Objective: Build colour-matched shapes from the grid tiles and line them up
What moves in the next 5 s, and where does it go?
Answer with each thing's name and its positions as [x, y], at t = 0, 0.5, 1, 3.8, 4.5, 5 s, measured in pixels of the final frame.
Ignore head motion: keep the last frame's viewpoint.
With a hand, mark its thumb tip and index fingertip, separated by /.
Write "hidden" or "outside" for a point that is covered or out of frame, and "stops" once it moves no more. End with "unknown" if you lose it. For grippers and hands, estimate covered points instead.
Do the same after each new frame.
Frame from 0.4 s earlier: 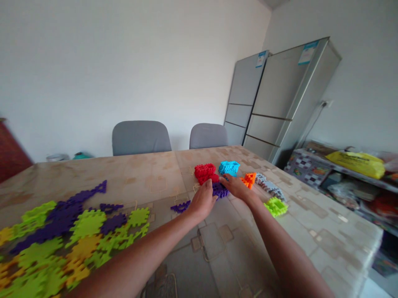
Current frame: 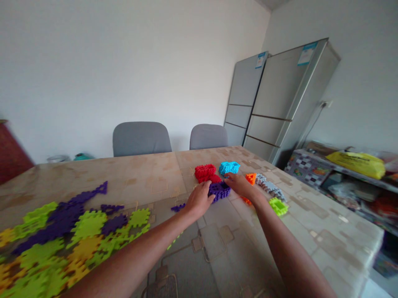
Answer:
left hand: [217, 193]/[215, 185] [216, 194]/[213, 187] [216, 193]/[213, 185] outside outside outside/[19, 283]
right hand: [226, 179]/[222, 179] [228, 193]/[218, 180] [227, 193]/[215, 182] unknown

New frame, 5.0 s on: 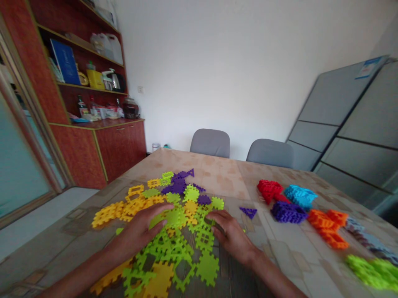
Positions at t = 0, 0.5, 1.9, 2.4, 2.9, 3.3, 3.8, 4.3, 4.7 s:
stack of purple square tiles: hidden hidden hidden hidden hidden hidden [211, 245] [232, 259] [231, 260]
left hand: [166, 219]/[174, 208] [182, 172]/[182, 167] [182, 207]/[188, 195] [172, 209]/[179, 204] [178, 212]/[182, 197] [177, 209]/[185, 191] [199, 254]/[225, 235] [199, 217]/[210, 209] [177, 212]/[186, 199]
right hand: [215, 229]/[204, 220] [204, 188]/[203, 181] [213, 239]/[207, 214] [214, 215]/[206, 205] [213, 210]/[203, 193] [210, 215]/[200, 199] [215, 211]/[208, 190] [239, 275]/[227, 229] [243, 282]/[222, 238]

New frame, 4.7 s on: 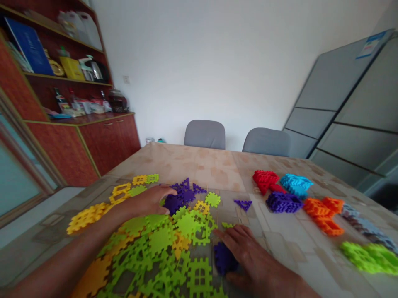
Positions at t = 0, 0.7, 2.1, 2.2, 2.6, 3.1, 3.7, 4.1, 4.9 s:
stack of purple square tiles: [224, 257] [229, 254] stops
purple square tile: hidden hidden hidden hidden [186, 194] [223, 224] hidden hidden hidden
purple square tile: hidden hidden hidden [159, 192] [160, 189] [161, 184] [218, 234] [227, 245] hidden
left hand: [167, 211]/[176, 195] [167, 211]/[181, 197] [171, 184]/[172, 179] [165, 182]/[166, 177] [162, 194]/[161, 185] [164, 189]/[166, 173] [211, 244]/[225, 215] [220, 257]/[232, 227] [168, 204]/[177, 193]
right hand: [236, 279]/[213, 234] [250, 253]/[226, 227] [214, 203]/[204, 201] [207, 200]/[197, 197] [192, 205]/[183, 187] [235, 235]/[220, 200] [250, 229]/[239, 203] [248, 236]/[236, 215] [224, 234]/[215, 229]

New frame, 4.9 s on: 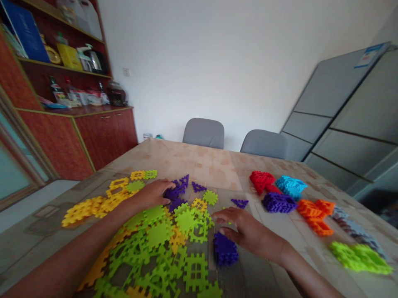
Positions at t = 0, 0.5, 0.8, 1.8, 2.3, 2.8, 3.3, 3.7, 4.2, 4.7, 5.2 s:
stack of purple square tiles: [226, 249] [226, 249] [226, 249] [226, 247] [226, 246] [226, 248] [226, 249] [227, 250] [255, 240] [282, 233] [282, 228]
purple square tile: [177, 204] [174, 205] [183, 205] [225, 241] hidden hidden hidden hidden hidden hidden hidden
purple square tile: [170, 194] [169, 194] [162, 188] [198, 196] [227, 239] hidden hidden hidden hidden hidden hidden
left hand: [166, 200]/[175, 190] [170, 199]/[168, 193] [165, 192]/[161, 189] [192, 205]/[199, 189] [219, 253]/[227, 232] [213, 274]/[222, 223] [211, 264]/[225, 222] [211, 263]/[226, 224] [248, 257]/[251, 222] [281, 242]/[274, 223] [258, 241]/[269, 220]
right hand: [222, 231]/[212, 226] [184, 223]/[170, 222] [194, 204]/[188, 205] [234, 265]/[224, 216] [251, 241]/[244, 209] [234, 284]/[229, 215] [233, 276]/[226, 216] [234, 273]/[224, 216] [264, 263]/[254, 205] [287, 246]/[278, 207] [283, 239]/[294, 210]

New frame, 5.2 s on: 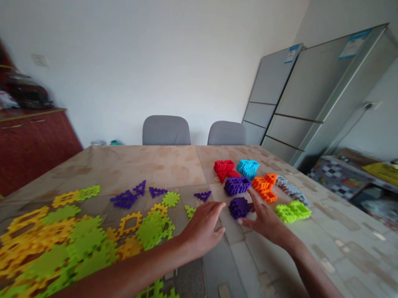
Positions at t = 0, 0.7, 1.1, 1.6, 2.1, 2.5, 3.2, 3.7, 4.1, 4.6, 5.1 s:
stack of purple square tiles: [240, 208] [239, 202] [239, 198] [239, 198] [238, 201] stops
purple triangle tile: [203, 195] [203, 195] [203, 195] [203, 195] [203, 195] [203, 195] [186, 238] [186, 260] stops
purple triangle tile: hidden [121, 200] [121, 200] [121, 200] [121, 200] [120, 201] [127, 203] [167, 250] [170, 238] [175, 228] [187, 255]
left hand: [218, 229]/[226, 206] [151, 253]/[167, 229] [147, 254]/[161, 233] [143, 251]/[156, 234] unknown
right hand: [241, 218]/[249, 189] [238, 209]/[246, 186] [238, 205]/[248, 183] [238, 204]/[248, 183] [208, 207]/[199, 199] [209, 199]/[198, 193] [191, 244]/[182, 242] [205, 207]/[200, 209] [182, 230]/[181, 234] [178, 235]/[180, 232] [194, 256]/[185, 250]

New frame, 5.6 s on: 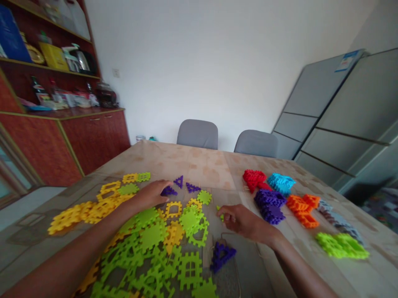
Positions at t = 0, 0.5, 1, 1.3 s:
purple triangle tile: [192, 188] [192, 188] [195, 187] [215, 210]
right hand: [227, 225]/[218, 222] [193, 193]/[193, 186] [199, 191]/[194, 181] [220, 217]/[211, 208]

